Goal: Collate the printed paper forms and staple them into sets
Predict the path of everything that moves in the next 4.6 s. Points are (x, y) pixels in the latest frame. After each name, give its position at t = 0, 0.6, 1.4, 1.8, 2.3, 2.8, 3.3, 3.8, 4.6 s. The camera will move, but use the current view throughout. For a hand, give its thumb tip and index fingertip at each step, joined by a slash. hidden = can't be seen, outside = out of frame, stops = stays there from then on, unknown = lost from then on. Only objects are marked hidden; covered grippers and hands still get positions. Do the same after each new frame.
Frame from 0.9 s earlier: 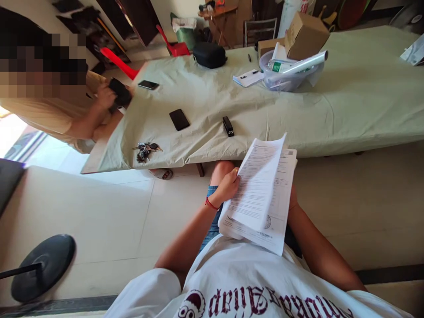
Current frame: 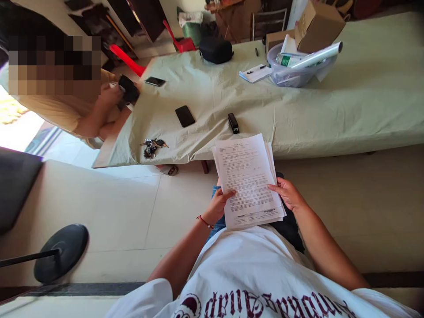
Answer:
stack of printed paper forms: (248, 182) (252, 176) (250, 176) (249, 176) (249, 175) (249, 175) (256, 173) (257, 173) (249, 176)
left hand: (238, 192)/(238, 189) (239, 189)/(240, 188) (230, 187)/(233, 187) (233, 191)/(234, 190) (232, 189)/(234, 188) stops
right hand: (268, 184)/(266, 181) (269, 187)/(272, 188) (271, 188)/(274, 190) (271, 187)/(273, 189) (271, 189)/(276, 192) (268, 189)/(270, 187) (279, 186)/(280, 184) (281, 185)/(281, 183) (272, 190)/(272, 187)

